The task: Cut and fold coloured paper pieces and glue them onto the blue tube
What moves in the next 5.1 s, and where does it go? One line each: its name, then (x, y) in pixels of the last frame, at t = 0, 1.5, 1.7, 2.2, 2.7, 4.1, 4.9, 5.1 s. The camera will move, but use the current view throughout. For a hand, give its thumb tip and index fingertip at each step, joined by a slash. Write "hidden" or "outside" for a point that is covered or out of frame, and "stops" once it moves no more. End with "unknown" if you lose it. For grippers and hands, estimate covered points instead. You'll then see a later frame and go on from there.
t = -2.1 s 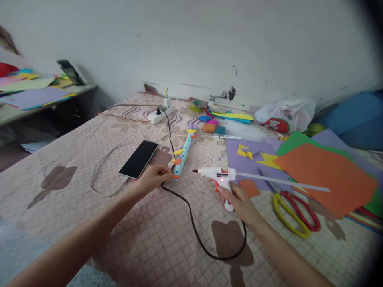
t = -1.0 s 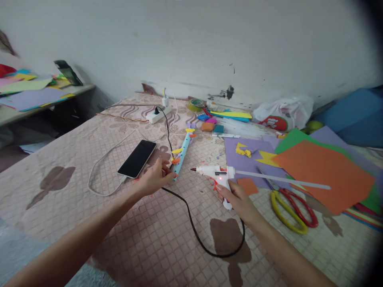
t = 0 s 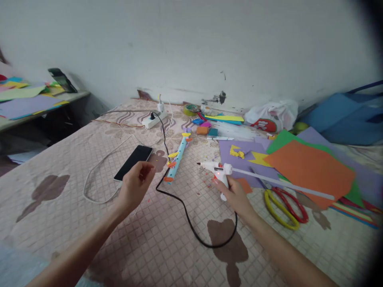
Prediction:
white hot glue gun: (218, 171) (212, 157) stops
small orange paper square: (245, 186) (245, 186) (245, 186) (245, 186) (245, 186) (234, 197) (240, 200) (241, 200)
left hand: (156, 171)/(153, 169) (214, 220)/(217, 219) (235, 218)/(228, 220) (245, 217)/(239, 224) (243, 226)/(236, 232) (242, 204)/(239, 204) (245, 205)/(239, 199) (248, 209)/(239, 206)
right hand: (216, 180)/(219, 187) (254, 195)/(249, 196) (256, 200)/(254, 206) (256, 202)/(254, 204) (267, 195)/(263, 193) (261, 212)/(253, 200) (257, 208)/(255, 212) (262, 208)/(257, 213)

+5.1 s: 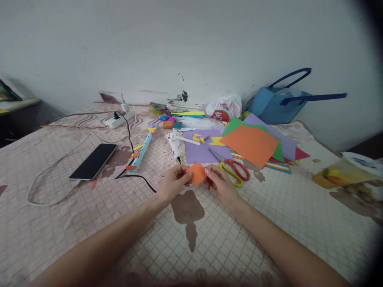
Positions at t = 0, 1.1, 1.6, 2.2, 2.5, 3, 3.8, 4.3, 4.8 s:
left hand: (195, 174)/(192, 175) (188, 177)/(192, 168) (191, 173)/(195, 168) (195, 185)/(198, 174) (198, 178)/(195, 177) (196, 177)/(193, 176) (200, 180)/(195, 180) (200, 180)/(196, 183) (200, 180)/(196, 183)
right hand: (205, 170)/(205, 177) (205, 174)/(208, 164) (207, 178)/(199, 174) (208, 176)/(203, 173) (204, 178)/(205, 178) (202, 176)/(203, 171) (200, 177)/(200, 178) (201, 178)/(201, 180) (201, 177)/(201, 181)

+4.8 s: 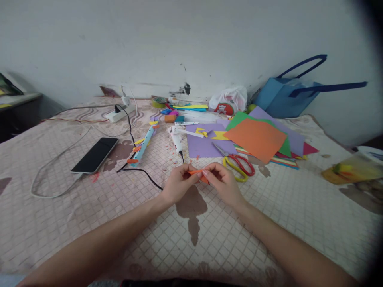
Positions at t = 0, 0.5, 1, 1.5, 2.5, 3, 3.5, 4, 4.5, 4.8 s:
left hand: (203, 174)/(199, 177) (203, 174)/(199, 178) (204, 175)/(199, 178) (201, 170)/(197, 173) (206, 176)/(205, 179) (209, 180)/(207, 186) (210, 186)/(208, 191) (213, 193)/(210, 188) (201, 171)/(199, 175) (199, 169)/(199, 172)

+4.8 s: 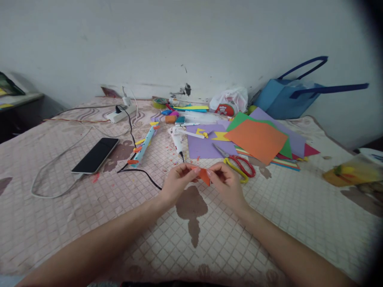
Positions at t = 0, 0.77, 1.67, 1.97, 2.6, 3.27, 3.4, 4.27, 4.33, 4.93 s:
small orange paper square: (203, 175) (201, 176) (205, 179) (205, 179) (203, 177) (197, 170) (196, 171) (192, 165) (191, 166) (194, 171)
left hand: (200, 170)/(200, 173) (205, 175)/(202, 179) (203, 172)/(201, 179) (205, 175)/(205, 181) (213, 189)/(208, 194) (201, 170)/(195, 176) (201, 171)/(197, 175) (194, 162)/(191, 169) (194, 163)/(191, 169) (197, 168)/(195, 174)
right hand: (209, 171)/(209, 176) (205, 173)/(207, 178) (208, 172)/(212, 179) (208, 172)/(211, 180) (208, 172)/(212, 180) (200, 177)/(206, 185) (199, 178)/(206, 185) (230, 167)/(239, 163) (230, 168)/(239, 164) (226, 173)/(227, 171)

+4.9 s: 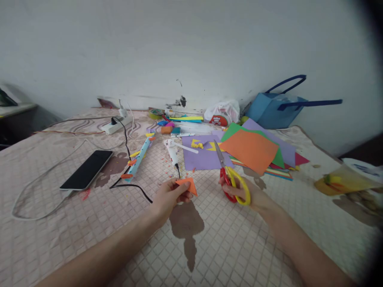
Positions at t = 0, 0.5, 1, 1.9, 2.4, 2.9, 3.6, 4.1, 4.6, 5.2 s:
small orange paper square: (189, 186) (194, 189) (195, 188) (183, 175) (181, 174) (192, 190) (176, 170) (176, 171) (186, 171) (184, 170)
scissors with red and yellow handles: (229, 175) (216, 184) (217, 185) (212, 194) (215, 205) (211, 195) (210, 208) (206, 214) (218, 217) (212, 216)
left hand: (192, 183)/(190, 188) (199, 189)/(196, 194) (199, 189)/(197, 195) (185, 175)/(185, 181) (183, 175)/(184, 179) (197, 192)/(193, 195) (181, 172)/(182, 176) (182, 172)/(185, 177) (192, 172)/(194, 175) (190, 171)/(192, 175)
right hand: (221, 187)/(222, 183) (201, 195)/(207, 190) (202, 196)/(206, 189) (209, 194)/(204, 200) (212, 211)/(208, 210) (199, 200)/(206, 196) (206, 219)/(202, 216) (202, 224)/(197, 222) (212, 227)/(206, 224) (203, 224)/(204, 225)

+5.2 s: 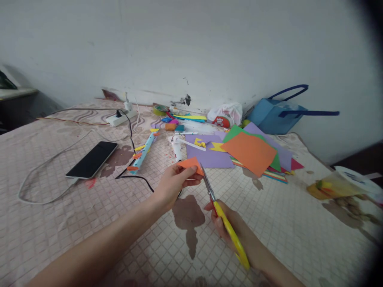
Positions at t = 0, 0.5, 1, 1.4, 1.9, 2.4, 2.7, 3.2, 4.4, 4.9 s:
right hand: (208, 216)/(207, 217) (209, 213)/(213, 220) stops

